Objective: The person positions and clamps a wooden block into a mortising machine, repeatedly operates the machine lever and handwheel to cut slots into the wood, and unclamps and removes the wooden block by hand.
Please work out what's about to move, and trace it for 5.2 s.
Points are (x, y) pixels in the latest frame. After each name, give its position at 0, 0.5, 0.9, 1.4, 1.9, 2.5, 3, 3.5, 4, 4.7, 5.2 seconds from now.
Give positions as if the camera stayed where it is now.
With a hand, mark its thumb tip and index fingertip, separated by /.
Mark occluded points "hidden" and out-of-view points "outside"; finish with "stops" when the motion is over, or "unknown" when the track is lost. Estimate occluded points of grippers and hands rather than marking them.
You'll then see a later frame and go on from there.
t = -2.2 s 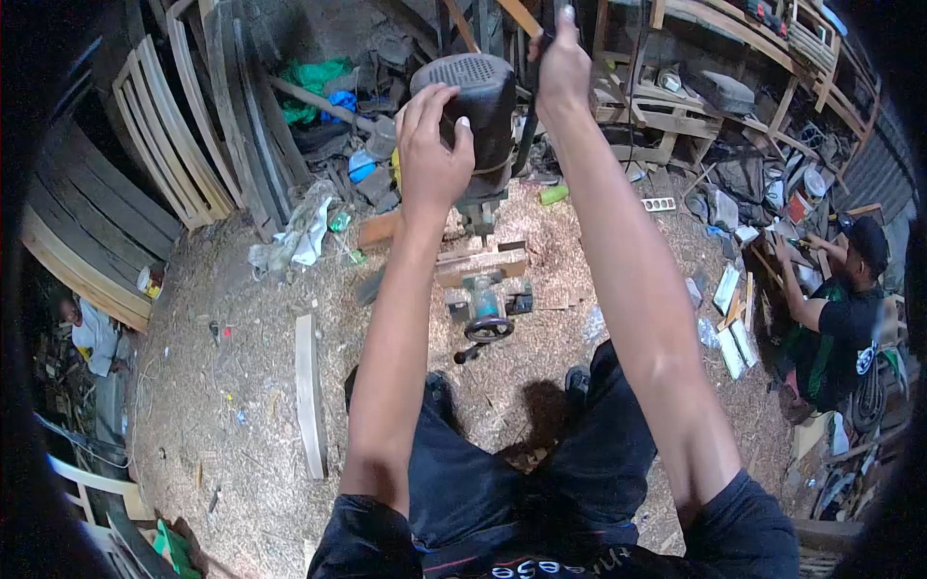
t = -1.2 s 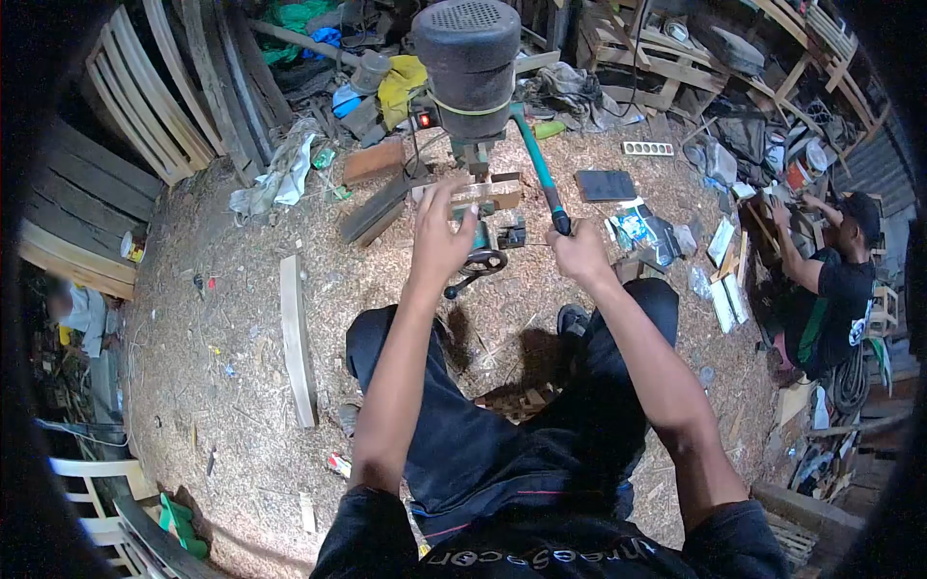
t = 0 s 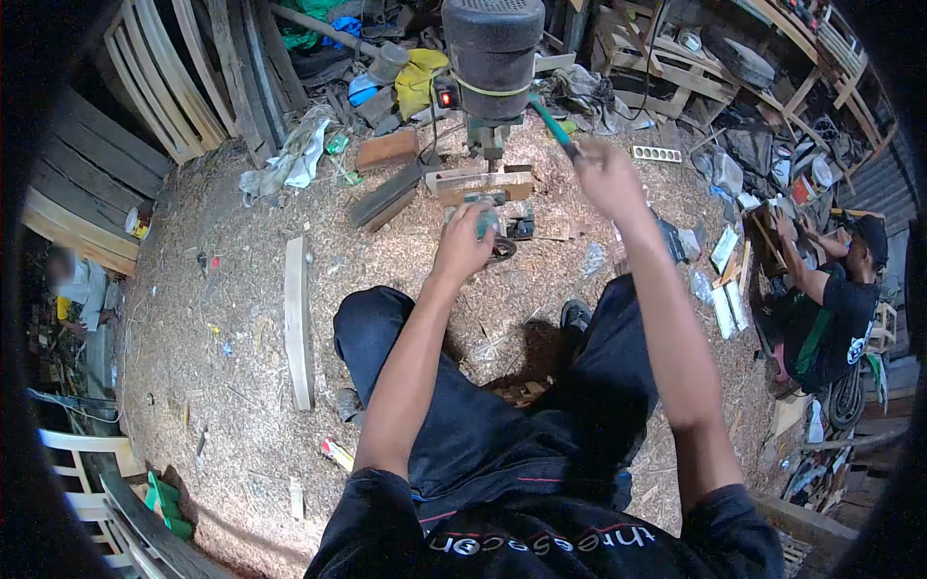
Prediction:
teal machine lever with black grip: (559, 135) (558, 37) (540, 60) stops
black metal handwheel: (495, 250) (495, 250) (495, 250) (490, 247) (494, 246) (493, 248) (494, 242) (494, 242) (494, 242) (496, 232) (490, 237)
left hand: (491, 229)/(486, 207) (478, 232)/(473, 213) (465, 256)/(459, 239) (474, 278)/(468, 271) (490, 271)/(482, 265) (481, 267)/(468, 259) (448, 135)/(438, 131) (440, 87)/(430, 85) (459, 185)/(456, 182) (479, 223)/(482, 243) (469, 242)/(465, 257)
right hand: (578, 150)/(581, 159) outside (562, 90)/(565, 88) (512, 256)/(514, 234) (516, 253)/(517, 243) (520, 263)/(518, 242) (508, 183)/(512, 176) (517, 97)/(533, 84) (531, 172)/(538, 168) (504, 230)/(509, 241) (512, 221)/(508, 236)

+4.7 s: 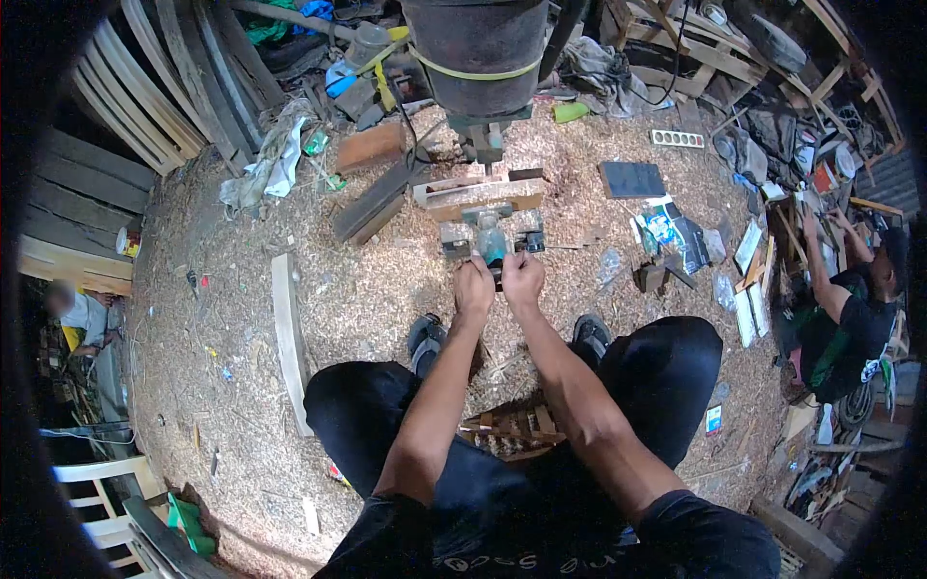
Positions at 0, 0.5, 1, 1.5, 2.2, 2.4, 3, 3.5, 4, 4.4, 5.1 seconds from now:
short lever with black ball knob: (471, 312) (471, 306) (487, 297) (512, 305) stops
left hand: (476, 253)/(481, 273) (466, 275)/(463, 286) (481, 292)/(483, 309) (493, 294)/(494, 308) (477, 261)/(485, 272) (486, 262)/(489, 277) (465, 264)/(480, 271) (476, 230)/(480, 223) (442, 250)/(452, 229) (449, 260)/(451, 246) (454, 264)/(462, 247)
right hand: (507, 256)/(514, 269) (517, 250)/(513, 265) (516, 252)/(511, 259) (525, 252)/(516, 260) (525, 254)/(519, 272) (530, 254)/(520, 271) (517, 254)/(513, 263) (533, 259)/(545, 257) (536, 265)/(555, 262) stops

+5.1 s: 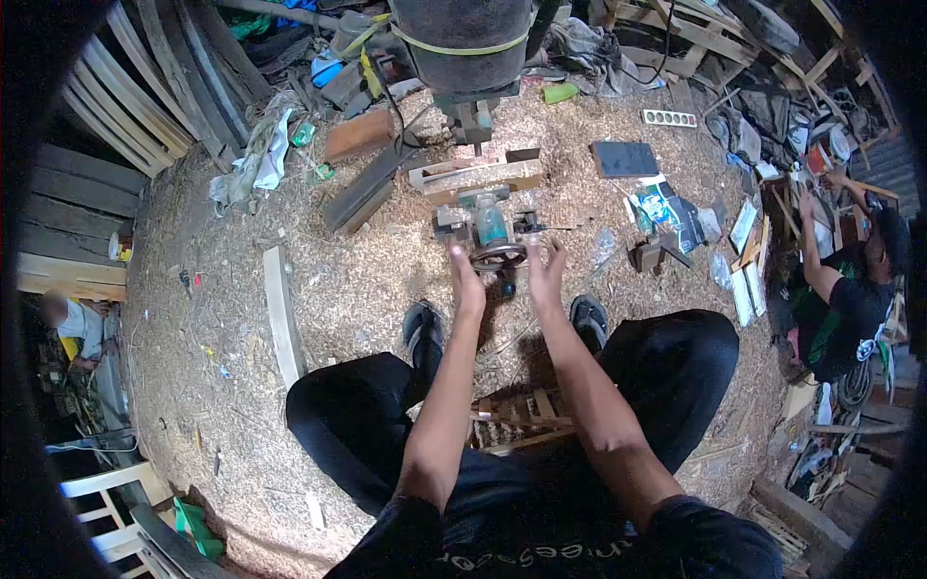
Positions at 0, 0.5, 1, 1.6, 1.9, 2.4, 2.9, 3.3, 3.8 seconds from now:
pale slotted wooden block: (462, 169) (462, 169) (455, 170) (440, 178) (400, 188) (408, 236) (475, 222) (486, 198) (473, 188)
left hand: (445, 246)/(453, 229) (445, 235)/(438, 223) (423, 189)/(419, 182) (401, 198)/(388, 184) (371, 209)/(355, 196) (415, 310)/(395, 302) (440, 266)/(386, 200) (411, 244)/(379, 212) (390, 224)/(363, 190)
right hand: (524, 243)/(551, 239) (529, 233)/(555, 226) (497, 183)/(517, 146) (490, 174)/(504, 134) (493, 169)/(503, 140) (382, 272)/(412, 218) (528, 251)/(520, 173) (590, 201)/(608, 128) (574, 193)/(590, 144)

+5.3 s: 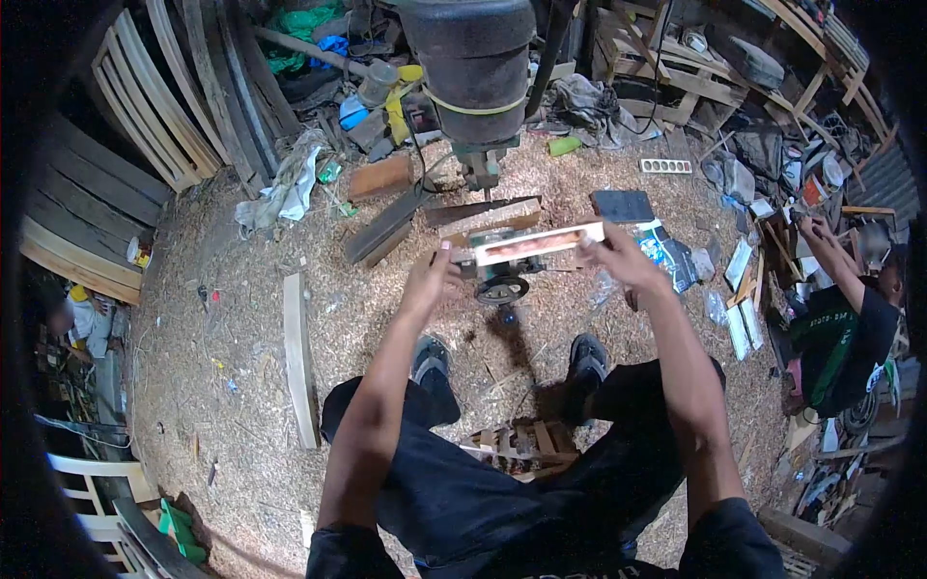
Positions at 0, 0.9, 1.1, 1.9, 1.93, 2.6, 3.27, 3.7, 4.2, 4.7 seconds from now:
pale slotted wooden block: (537, 243) (559, 172) (560, 175) (549, 193) (548, 192) (545, 186) (515, 207) stops
left hand: (446, 245)/(456, 256) (437, 228)/(441, 227) (444, 227)/(446, 225) (445, 232)/(435, 228) (445, 232)/(436, 229) (445, 233)/(438, 229) (443, 232)/(437, 230) (473, 218)/(471, 217) (478, 223)/(474, 211) (477, 228)/(477, 213)
right hand: (582, 238)/(579, 226) (571, 201)/(564, 205) (570, 204)/(565, 210) (582, 188)/(584, 192) (581, 187)/(583, 190) (575, 177)/(577, 182) (545, 197)/(553, 196) (549, 199)/(561, 207) stops

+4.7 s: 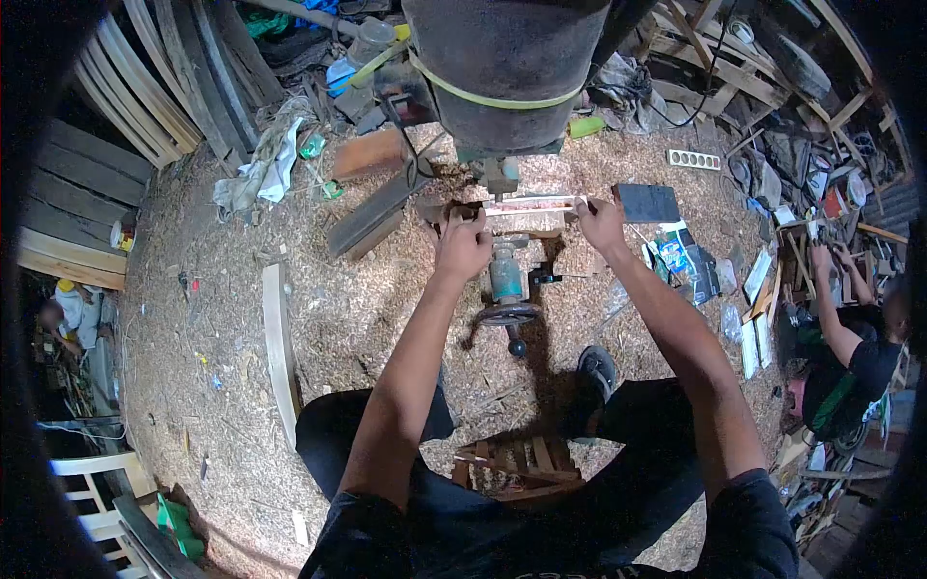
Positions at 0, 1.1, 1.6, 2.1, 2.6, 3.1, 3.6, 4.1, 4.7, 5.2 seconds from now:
pale slotted wooden block: (533, 207) (533, 207) (509, 209) stops
left hand: (484, 234)/(483, 213) (480, 246)/(472, 217) (466, 237)/(457, 218) (463, 239)/(454, 217) (450, 254)/(439, 236) (495, 312)/(499, 303) (466, 305)/(478, 299) (474, 294)/(489, 286) (484, 315)/(480, 288) (473, 325)/(459, 299)
right hand: (577, 200)/(586, 203) (574, 204)/(583, 205) (559, 195)/(571, 210) (562, 199)/(567, 208) (570, 215)/(585, 210) (519, 316)/(523, 305) (520, 303)/(528, 291) (527, 323)/(537, 293) (553, 296)/(543, 290) (589, 296)/(571, 289)

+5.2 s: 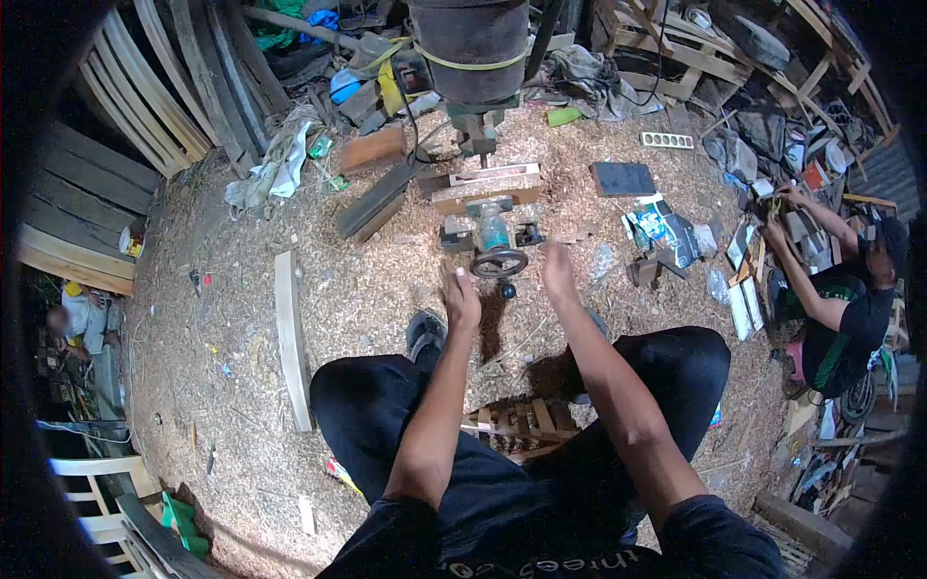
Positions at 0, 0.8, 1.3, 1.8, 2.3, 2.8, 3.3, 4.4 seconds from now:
left hand: (467, 263)/(455, 248) (485, 252)/(474, 236) (472, 252)/(465, 241) (479, 232)/(456, 230) (472, 220)/(450, 224) (483, 228)/(482, 232) (464, 240)/(478, 256) (474, 237)/(484, 248)
right hand: (563, 232)/(550, 235) (524, 241)/(511, 250) (524, 236)/(517, 246) (511, 233)/(515, 238) (520, 216)/(528, 210) (535, 223)/(518, 227) (496, 230)/(497, 243) (511, 231)/(507, 250)

